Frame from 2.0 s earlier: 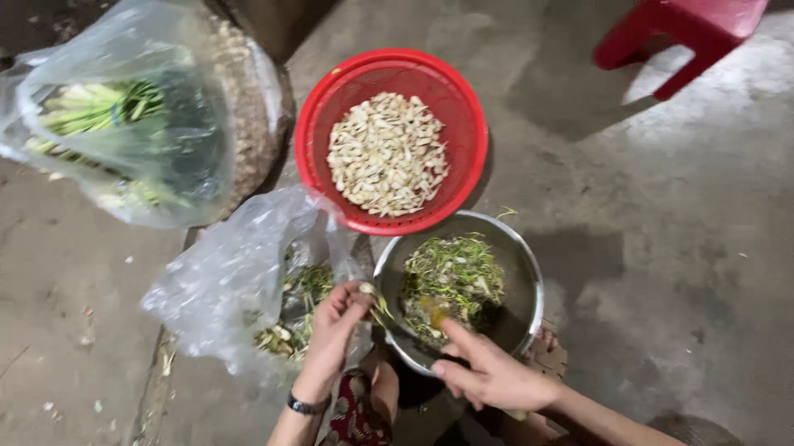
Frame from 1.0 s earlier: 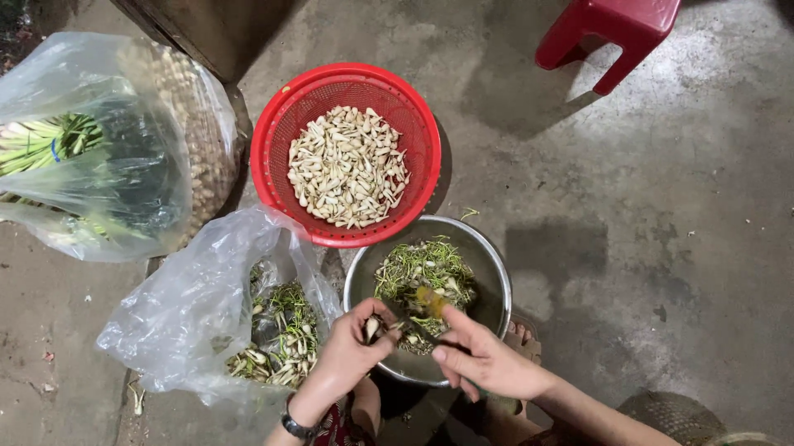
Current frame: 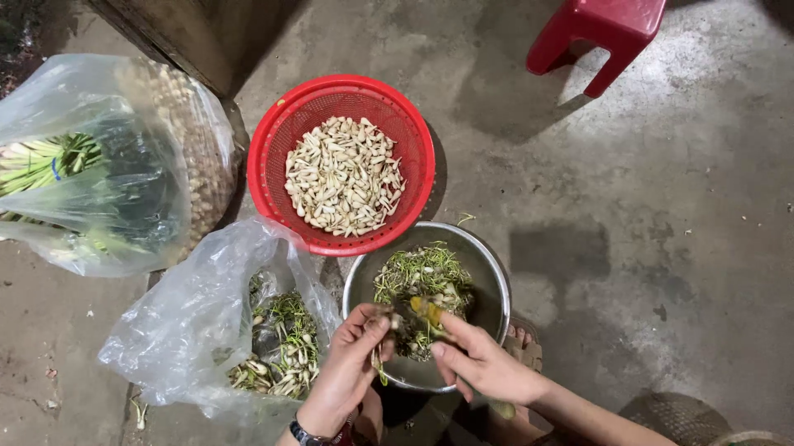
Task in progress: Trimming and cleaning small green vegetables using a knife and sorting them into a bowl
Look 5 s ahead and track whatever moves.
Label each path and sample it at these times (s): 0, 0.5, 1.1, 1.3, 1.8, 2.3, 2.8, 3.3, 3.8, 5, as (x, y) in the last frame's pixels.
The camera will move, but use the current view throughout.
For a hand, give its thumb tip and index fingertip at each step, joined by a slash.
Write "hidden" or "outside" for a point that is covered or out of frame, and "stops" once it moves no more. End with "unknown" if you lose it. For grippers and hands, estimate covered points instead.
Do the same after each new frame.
green-handled knife: (449, 347) (449, 364) (437, 358) (437, 357) (437, 355) (438, 350) (439, 359) (434, 359) (442, 352) (450, 370)
small white scallion bulb: (393, 322) (400, 329) (399, 338) (401, 339) (406, 343) (411, 346) (408, 324) (406, 322) (405, 324) (398, 324)
left hand: (384, 324)/(391, 309) (394, 336)/(395, 325) (392, 339)/(393, 329) (394, 344)/(391, 335) (395, 346)/(394, 336) (404, 357)/(407, 345) (394, 346)/(400, 321) (389, 347)/(393, 326) (392, 340)/(394, 325) (389, 336)/(391, 319)
right hand: (437, 349)/(417, 322) (437, 355)/(414, 328) (434, 364)/(411, 330) (435, 365)/(413, 335) (434, 366)/(418, 344) (434, 356)/(423, 338) (428, 366)/(413, 321) (430, 371)/(414, 325) (438, 354)/(415, 329) (439, 357)/(420, 351)

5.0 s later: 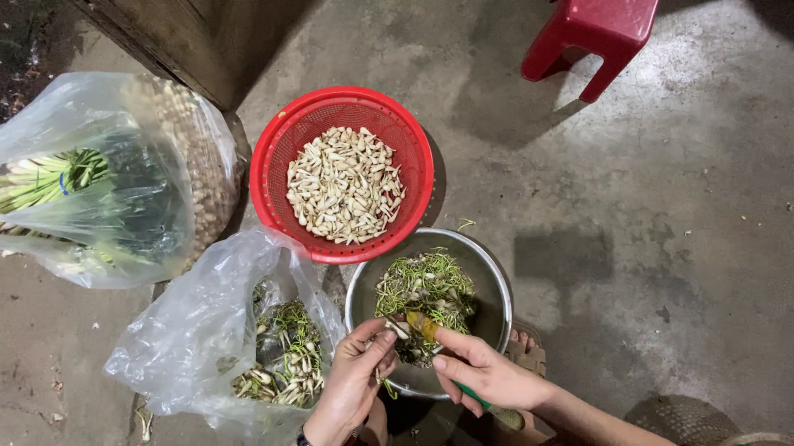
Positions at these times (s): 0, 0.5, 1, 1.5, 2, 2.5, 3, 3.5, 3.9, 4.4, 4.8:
green-handled knife: (449, 374) (447, 375) (436, 363) (445, 371) (441, 369) (447, 373) (441, 373) (449, 373) (451, 374) (451, 371) (436, 364)
left hand: (388, 340)/(390, 324) (390, 339)/(396, 324) (403, 348)/(403, 336) (396, 344)/(392, 324) (396, 347)/(388, 324) (397, 347)/(394, 332) (400, 345)/(397, 328) (398, 345)/(396, 327) (398, 346)/(397, 327) (400, 348)/(400, 330) (399, 350)/(390, 339)
right hand: (437, 361)/(419, 355) (438, 366)/(417, 352) (431, 361)/(408, 326) (434, 361)/(408, 334) (435, 363)/(415, 341) (439, 360)/(412, 346) (436, 366)/(413, 338) (440, 359)/(426, 357) (441, 359)/(420, 358) (439, 356)/(425, 358) (434, 367)/(409, 337)

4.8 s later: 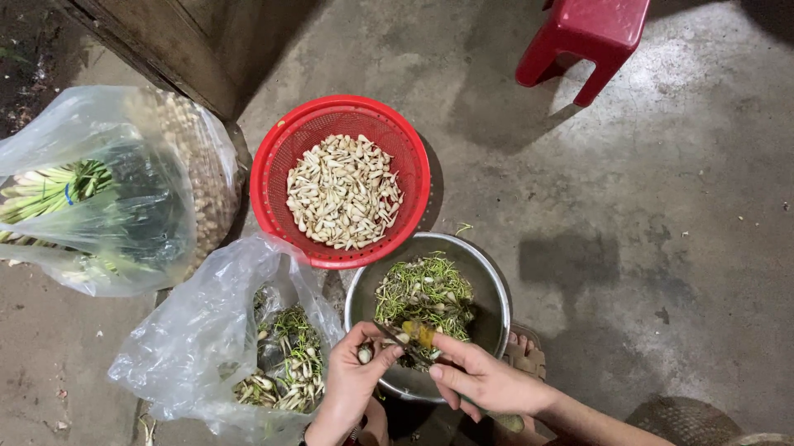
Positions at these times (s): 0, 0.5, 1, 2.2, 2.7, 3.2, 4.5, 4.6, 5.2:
green-handled knife: (435, 367) (435, 365) (435, 363) (453, 358) (435, 362) (453, 364) (449, 371) stops
left hand: (399, 354)/(390, 342) (395, 350)/(389, 331) (396, 352)/(390, 329) (393, 346)/(391, 325) (398, 356)/(389, 337) stops
right hand: (434, 369)/(408, 340) (435, 368)/(413, 339) (435, 369)/(411, 346) (437, 350)/(422, 343) (434, 366)/(422, 370) (439, 348)/(429, 353) (437, 355)/(427, 364) stops

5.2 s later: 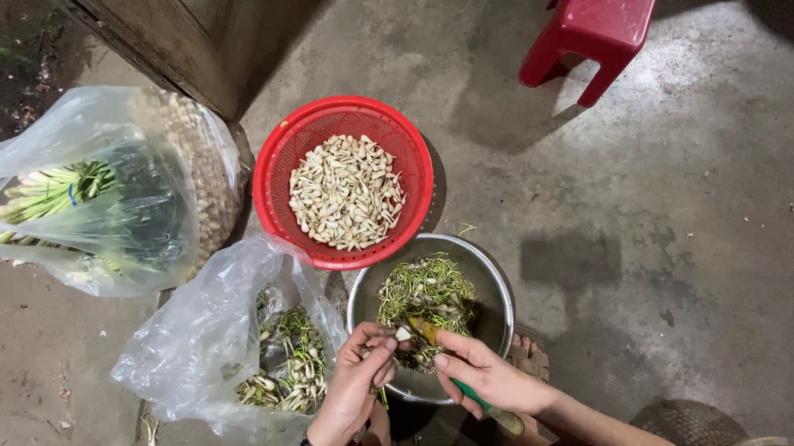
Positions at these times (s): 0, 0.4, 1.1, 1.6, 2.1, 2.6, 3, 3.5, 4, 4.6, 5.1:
green-handled knife: (449, 374) (443, 367) (449, 373) (435, 366) (449, 372) (459, 360) (458, 357) (439, 358) (451, 368) (457, 364) (438, 352)
small white scallion bulb: (367, 354) (367, 353) (369, 356) (369, 353) (369, 357) (351, 289) (394, 315) (397, 325) (397, 342) (395, 318) (400, 331)
left hand: (390, 345)/(390, 333) (395, 347)/(392, 336) (399, 354)/(396, 337) (398, 351)/(396, 336) (401, 357)/(398, 339) (339, 266)/(345, 249) (388, 325)/(391, 298) (404, 342)/(406, 308) (405, 350)/(410, 335) (397, 326)/(398, 307) (401, 339)/(395, 329)
right hand: (439, 359)/(431, 365) (436, 365)/(419, 341) (438, 358)/(434, 369) (433, 367)/(417, 334) (440, 359)/(430, 368) (443, 340)/(431, 309) (447, 340)/(426, 315) (438, 362)/(414, 342) (439, 358)/(417, 342) (444, 348)/(431, 304) (436, 362)/(419, 333)

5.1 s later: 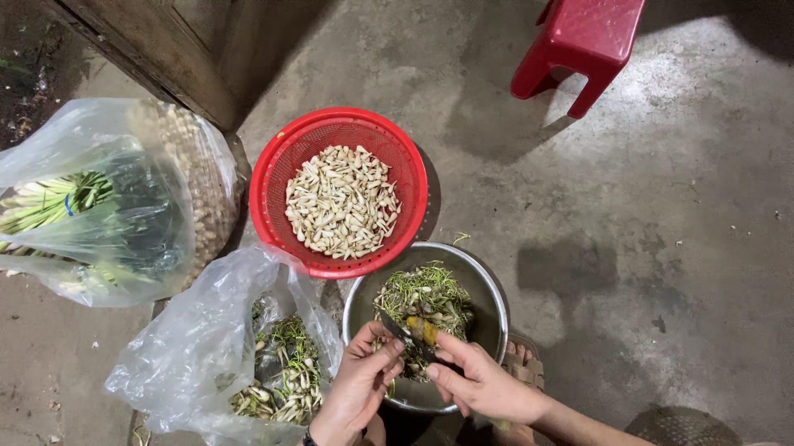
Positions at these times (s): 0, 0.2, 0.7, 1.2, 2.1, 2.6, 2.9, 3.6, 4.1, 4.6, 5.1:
green-handled knife: (435, 361) (435, 361) (435, 359) (455, 351) (452, 378) (450, 380) (450, 382) (451, 382) (454, 376) (446, 380) (438, 368)
left hand: (398, 347)/(392, 337) (399, 349)/(389, 347) (400, 354)/(392, 353) (394, 348)/(398, 338) (393, 356)/(396, 343) (396, 357)/(399, 340) (394, 356)/(394, 343) (395, 357)/(395, 345) (399, 359)/(399, 346) (389, 347)/(391, 337) (401, 364)/(402, 354)
right hand: (434, 370)/(416, 341) (433, 372)/(420, 353) (432, 370)/(413, 339) (444, 346)/(431, 309) (440, 359)/(436, 369) (438, 362)/(424, 363) (438, 365)/(428, 367) (440, 366)/(425, 366) (438, 355)/(418, 342) (438, 370)/(415, 342) (434, 369)/(420, 352)

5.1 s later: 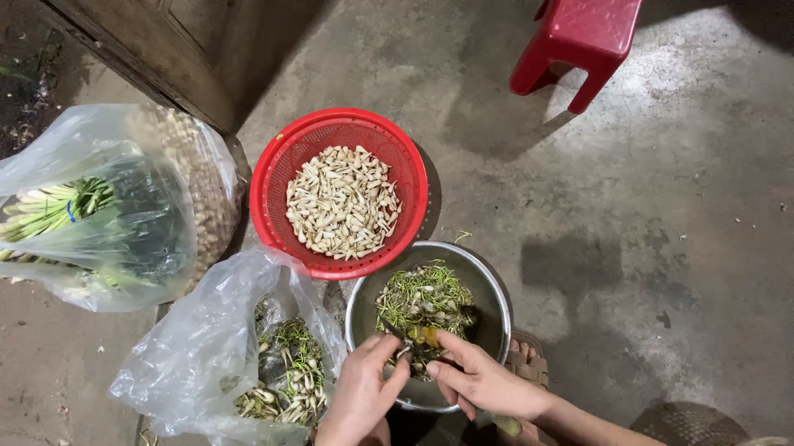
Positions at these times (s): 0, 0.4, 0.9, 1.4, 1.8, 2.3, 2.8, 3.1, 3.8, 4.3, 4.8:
green-handled knife: (437, 367) (461, 363) (436, 366) (434, 374) (436, 375) (436, 371) (454, 371) (436, 370) (446, 378) (441, 369) (444, 370)
left hand: (400, 363)/(401, 353) (355, 275)/(339, 249) (405, 356)/(414, 355) (397, 356)/(401, 350) (398, 363)/(398, 354) (399, 364)/(401, 355) (402, 363)/(411, 347) (397, 364)/(405, 358) (401, 361)/(405, 347) stops
right hand: (433, 368)/(419, 350) (447, 343)/(442, 310) (432, 368)/(414, 353) (433, 377)/(413, 345) (435, 373)/(417, 361) (436, 374)/(414, 354) (443, 357)/(427, 345) (435, 377)/(417, 341) (441, 371)/(424, 361) (440, 374)/(421, 348) (444, 373)/(418, 348)

